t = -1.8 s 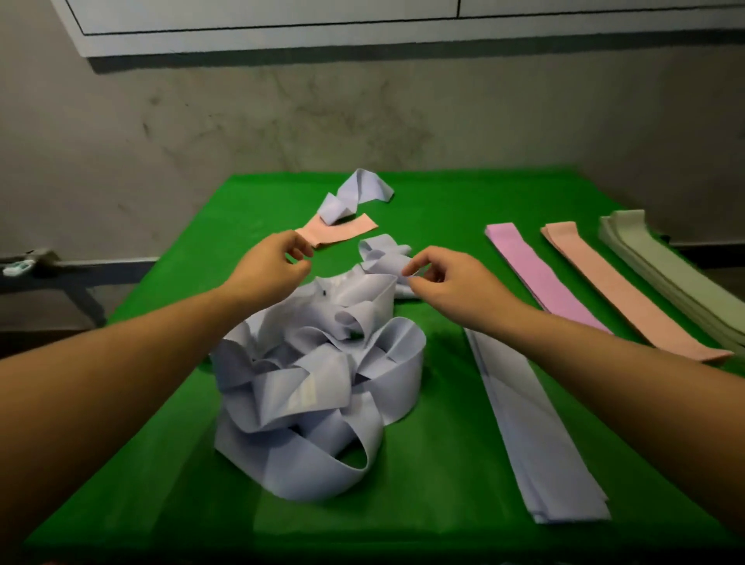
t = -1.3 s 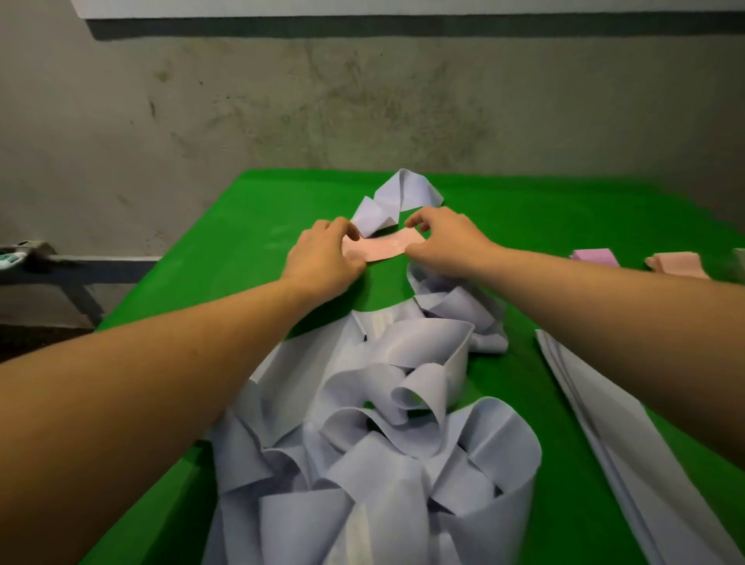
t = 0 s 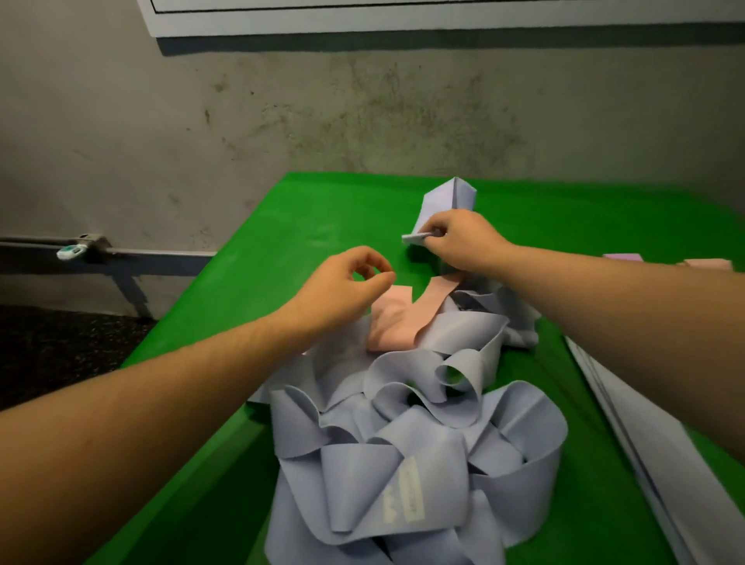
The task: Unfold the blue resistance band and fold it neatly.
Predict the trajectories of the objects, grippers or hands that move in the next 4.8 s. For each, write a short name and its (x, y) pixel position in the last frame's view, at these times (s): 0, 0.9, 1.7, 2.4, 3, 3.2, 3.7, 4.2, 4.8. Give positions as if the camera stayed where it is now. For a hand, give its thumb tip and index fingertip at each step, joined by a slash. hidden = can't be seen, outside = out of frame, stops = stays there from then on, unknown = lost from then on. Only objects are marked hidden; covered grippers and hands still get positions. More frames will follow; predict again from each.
blue resistance band: (441, 206) hidden hidden hidden outside outside outside stops
blue resistance band: hidden hidden hidden hidden hidden hidden hidden (542, 493) (602, 537)
left hand: (391, 274)/(393, 274) outside unknown
right hand: (427, 236)/(419, 237) outside outside outside outside outside outside (609, 527)/(567, 424) (658, 492)/(700, 483)

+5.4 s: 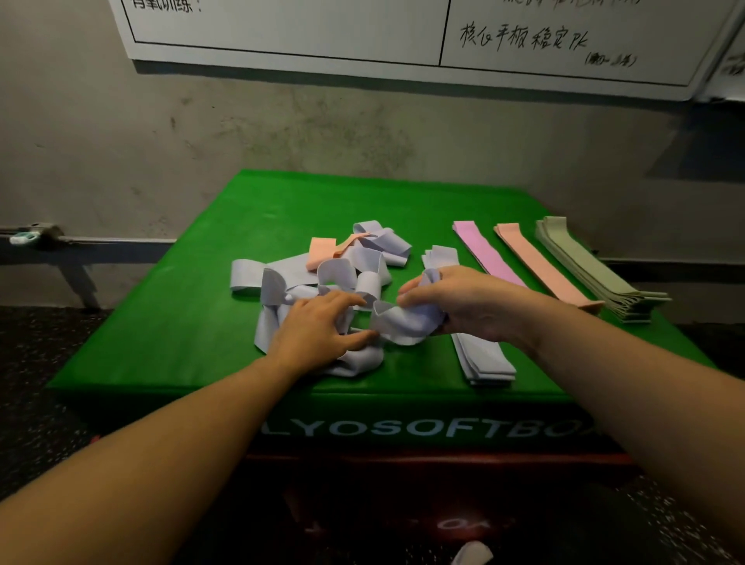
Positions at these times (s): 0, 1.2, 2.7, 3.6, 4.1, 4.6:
blue resistance band: (410, 317) (435, 368) (590, 497) (543, 495) (612, 465) (529, 437)
left hand: (379, 332)/(368, 301) (459, 343)/(450, 313) (525, 380)/(505, 391) (506, 389)/(494, 391) (588, 392)/(591, 378) (491, 305)/(508, 307)
right hand: (395, 303)/(395, 302) (509, 302)/(514, 287) (674, 431)/(604, 419) (638, 415)/(656, 413) (592, 331)/(616, 322) (523, 414)/(541, 335)

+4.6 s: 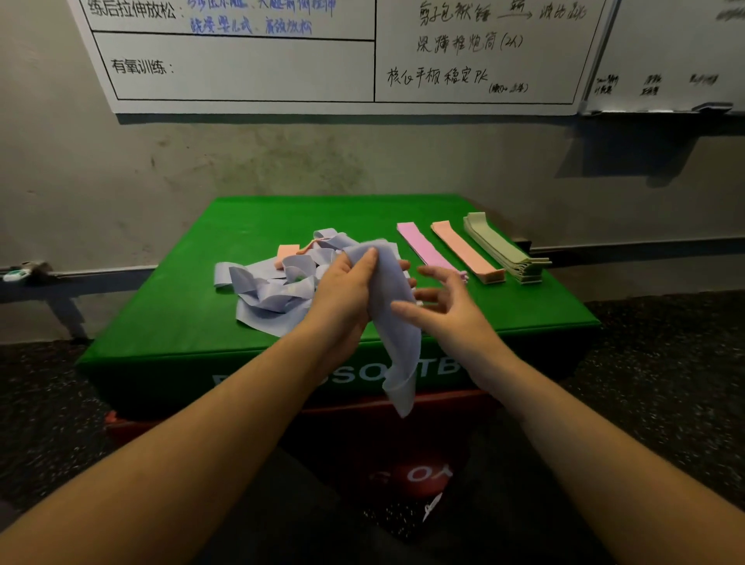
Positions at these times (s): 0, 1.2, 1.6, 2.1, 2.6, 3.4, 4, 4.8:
blue resistance band: (396, 320) (379, 293) (400, 263) (410, 254) (412, 267) (394, 292) stops
blue resistance band: hidden hidden hidden hidden hidden (301, 323) (340, 279) (348, 271)
left hand: (375, 253)/(387, 254) (317, 253)/(319, 248) (343, 242)/(338, 230) (379, 248)/(383, 237) (388, 250)/(380, 238) (306, 285)/(309, 286) (310, 303)/(314, 286) (303, 300)/(301, 303)
right hand: (392, 309)/(415, 273) (436, 336)/(436, 299) (437, 320)/(433, 311) (430, 302)/(426, 294) (412, 319)/(409, 315) (323, 333)/(312, 314) (363, 278)/(344, 254) (355, 255)/(358, 254)

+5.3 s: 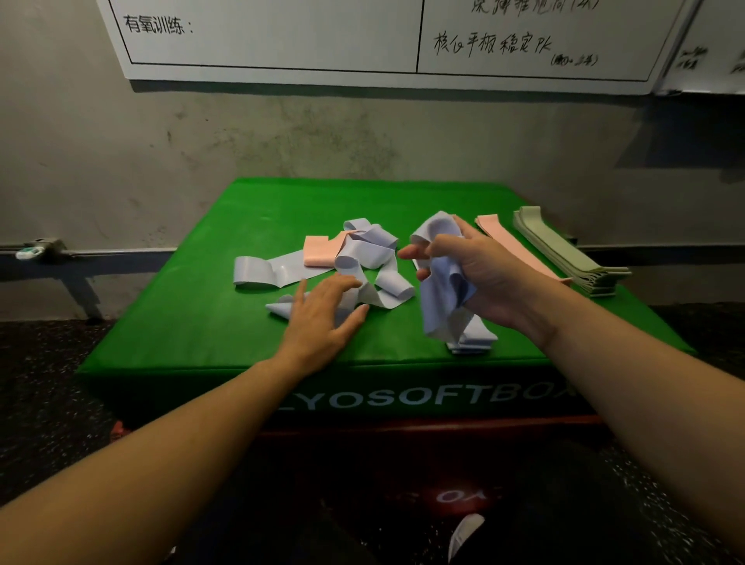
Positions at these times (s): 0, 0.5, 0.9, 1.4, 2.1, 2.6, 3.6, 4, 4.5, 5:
blue resistance band: (442, 285) (493, 356) (545, 397) (506, 380) (470, 437) (471, 407) (531, 397) (508, 298) (480, 255) (472, 259)
left hand: (367, 304)/(362, 282) (420, 332)/(422, 336) (487, 374)/(487, 366) (432, 284)/(439, 278) (486, 280)/(511, 273) (453, 294)/(474, 305) (500, 293)/(516, 286) (493, 240)/(509, 234) (447, 198)/(449, 183) (433, 214)/(429, 198)
right hand: (419, 254)/(422, 233) (460, 270)/(458, 272) (556, 251)/(579, 281) (537, 383)/(518, 368) (478, 302)/(482, 287) (531, 311)/(543, 308) (531, 263)/(535, 258) (497, 314)/(493, 300) (505, 309)/(507, 287) (518, 317)/(499, 294)

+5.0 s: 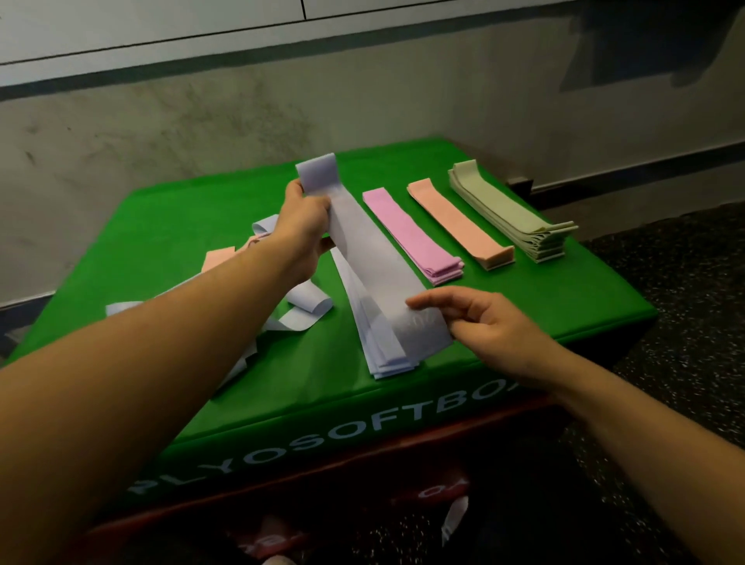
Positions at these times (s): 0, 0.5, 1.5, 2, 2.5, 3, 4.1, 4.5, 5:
blue resistance band: (372, 262) (369, 268) (383, 316) stops
blue resistance band: (303, 305) (303, 305) (303, 305) (303, 305) (282, 296) (268, 266) (222, 371) (231, 422) (188, 561)
left hand: (327, 206)/(322, 185) (338, 217)/(332, 203) (338, 222)/(337, 213) (284, 313)/(288, 301) (252, 337)/(251, 316) (262, 336)/(239, 302) (177, 296)/(181, 291) (135, 300)/(141, 290) (122, 286)/(97, 269)
right hand: (439, 325)/(406, 308) (412, 320)/(399, 308) (402, 330)/(391, 319) (387, 281)/(373, 276) (315, 320)/(302, 293) (297, 226)/(293, 231) (230, 295)/(254, 268) (286, 416)/(274, 388) (223, 276)/(227, 278)

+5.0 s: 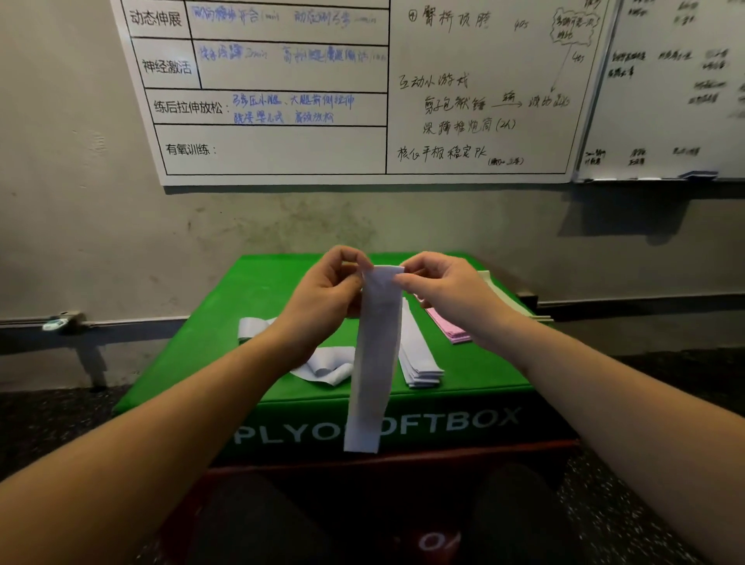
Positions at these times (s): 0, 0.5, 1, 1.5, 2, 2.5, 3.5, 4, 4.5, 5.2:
blue resistance band: (374, 355) (402, 363) (398, 326) (406, 311) (418, 300) (418, 327) (396, 312) stops
blue resistance band: (326, 365) (326, 365) (326, 365) (326, 365) (326, 365) (326, 365) (339, 314) (327, 303) (347, 303) (428, 414)
left hand: (362, 276)/(372, 267) (405, 300)/(416, 301) (385, 288)/(388, 277) (374, 278)/(376, 264) (393, 282)/(389, 273) (398, 305)/(395, 300) (322, 366)/(322, 358) (325, 353)/(328, 358) (370, 334)/(371, 327) (385, 333)/(380, 341)
right hand: (393, 277)/(398, 277) (411, 271)/(417, 273) (413, 375)/(412, 368) (436, 360)/(429, 354) (439, 341)/(429, 333) (442, 363)/(426, 366) (341, 378)/(329, 357) (361, 341)/(353, 334) (371, 313)/(364, 299) (430, 355)/(420, 336)

